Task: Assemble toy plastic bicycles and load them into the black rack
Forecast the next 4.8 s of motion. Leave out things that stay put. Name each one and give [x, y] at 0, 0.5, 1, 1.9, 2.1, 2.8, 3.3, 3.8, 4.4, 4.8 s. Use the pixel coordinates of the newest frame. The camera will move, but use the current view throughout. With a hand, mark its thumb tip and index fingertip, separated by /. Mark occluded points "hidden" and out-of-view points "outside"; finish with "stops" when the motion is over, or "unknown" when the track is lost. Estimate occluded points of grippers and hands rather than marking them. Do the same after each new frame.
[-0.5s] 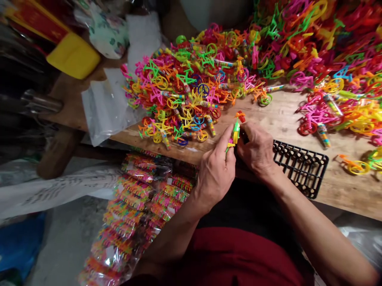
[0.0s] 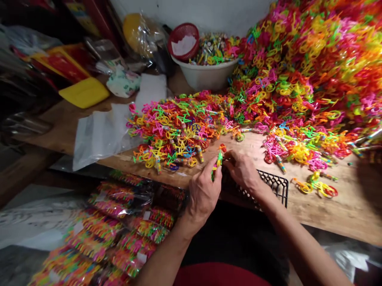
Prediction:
orange toy bicycle with green wheel: [236, 134] [240, 137] [236, 181] [221, 181] [220, 180] [219, 173] [216, 169] hidden hidden hidden
yellow toy bicycle: hidden hidden hidden hidden hidden hidden hidden hidden [221, 121] [241, 134]
left hand: [217, 166]/[219, 156] [217, 166]/[218, 154] [220, 157]/[223, 145] [218, 155]/[227, 147] [220, 159]/[217, 144] [222, 175]/[218, 147] [219, 167]/[217, 148] stops
right hand: [230, 157]/[227, 157] [250, 139]/[247, 140] [233, 185]/[228, 181] [223, 183]/[219, 190] [222, 184]/[216, 185] [222, 184]/[215, 185] [217, 183]/[213, 177] [247, 136]/[242, 139] [223, 126]/[222, 129] [244, 144]/[242, 144]

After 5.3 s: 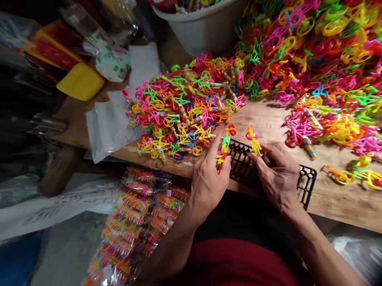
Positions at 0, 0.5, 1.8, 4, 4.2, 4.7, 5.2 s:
yellow toy bicycle: [254, 142] [244, 143] [235, 135] [232, 145] stops
left hand: [225, 157]/[225, 133] [225, 157]/[224, 136] [236, 133]/[237, 124] [234, 125]/[235, 128] [236, 121]/[242, 131] [236, 128]/[246, 134] [239, 129]/[246, 132]
right hand: [255, 153]/[255, 153] [240, 146]/[235, 148] [238, 147]/[235, 150] [236, 146]/[234, 146] stops

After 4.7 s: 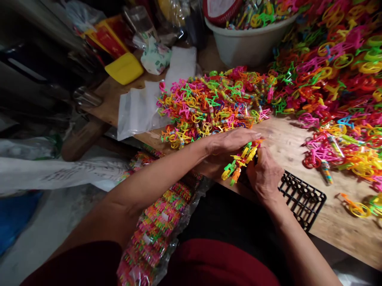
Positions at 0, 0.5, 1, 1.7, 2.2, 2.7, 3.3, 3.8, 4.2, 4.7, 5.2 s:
orange toy bicycle with blue wheel: hidden hidden hidden hidden hidden [299, 123] [307, 158] [264, 177] [257, 176] [254, 172] [250, 173]
left hand: [260, 136]/[268, 145] [263, 138]/[266, 142] [259, 128]/[268, 133] [256, 151]/[261, 138] [254, 150]/[259, 138] [261, 143]/[263, 132] [261, 146]/[260, 129] [251, 159]/[256, 139] [250, 158]/[252, 139] [261, 172]/[270, 147] [259, 184]/[256, 165]
right hand: [254, 155]/[253, 151] [253, 156]/[251, 152] [263, 160]/[262, 153] [267, 137]/[261, 141] [245, 118]/[243, 118] [291, 130]/[294, 134] [296, 168]/[290, 166] [258, 180]/[253, 174] [256, 179]/[248, 174] [250, 181]/[248, 185] [246, 180]/[244, 174]

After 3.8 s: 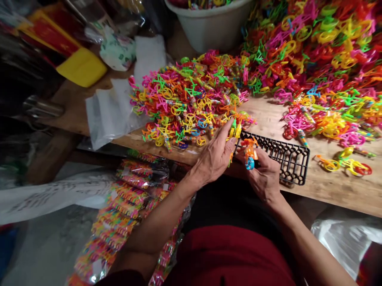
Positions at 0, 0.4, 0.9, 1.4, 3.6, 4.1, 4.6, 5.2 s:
orange toy bicycle with blue wheel: [249, 153] [243, 152] [240, 149] [239, 151] hidden [239, 152] stops
left hand: [234, 138]/[237, 119] [233, 137]/[234, 120] [246, 149]/[250, 124] [246, 161]/[241, 145] [230, 159]/[243, 146] [240, 155]/[247, 135] [252, 169]/[260, 120] [237, 132]/[252, 109]
right hand: [245, 157]/[240, 153] [243, 158]/[236, 155] [238, 161]/[237, 165] [234, 160]/[232, 156] unknown

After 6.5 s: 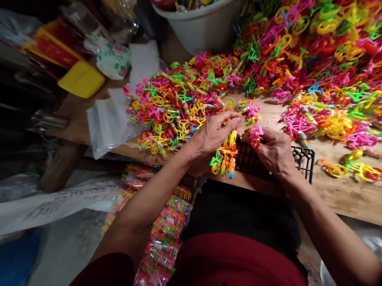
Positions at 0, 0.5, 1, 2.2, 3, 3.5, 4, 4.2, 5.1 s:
pink toy bicycle with red and green wheels: [254, 132] [242, 139] [239, 138] [236, 148] stops
pink toy bicycle with pink and yellow wheels: [251, 109] [251, 109] [251, 109] [241, 107] [255, 118] [264, 124] [262, 172] [254, 175] [237, 162]
left hand: [241, 119]/[243, 120] [242, 122]/[247, 122] [241, 123]/[251, 120] [242, 130]/[246, 132] [244, 133]/[248, 130] [245, 119]/[246, 114] [241, 151]/[249, 131] [240, 149]/[249, 129] [246, 165]/[252, 139]
right hand: [244, 138]/[244, 141] [242, 139]/[239, 145] [239, 140]/[237, 146] [247, 118]/[242, 116] unknown

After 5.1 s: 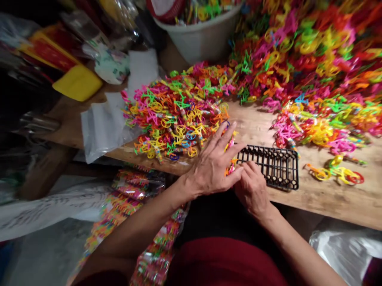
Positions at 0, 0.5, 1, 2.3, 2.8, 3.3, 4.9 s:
orange toy bicycle with red wheel: hidden hidden [216, 111] [267, 132] [252, 142] [249, 142] [239, 142]
left hand: [240, 171]/[245, 146] [241, 174]/[244, 145] [240, 174]/[244, 145] [245, 129]/[240, 141] [243, 127]/[245, 134] [242, 126]/[246, 131] [249, 142]/[248, 143]
right hand: [236, 175]/[232, 183] [241, 118]/[239, 120] [214, 107]/[217, 112] [262, 141]/[262, 138] [245, 150]/[242, 148] [245, 149]/[240, 150] [250, 153]/[240, 152]

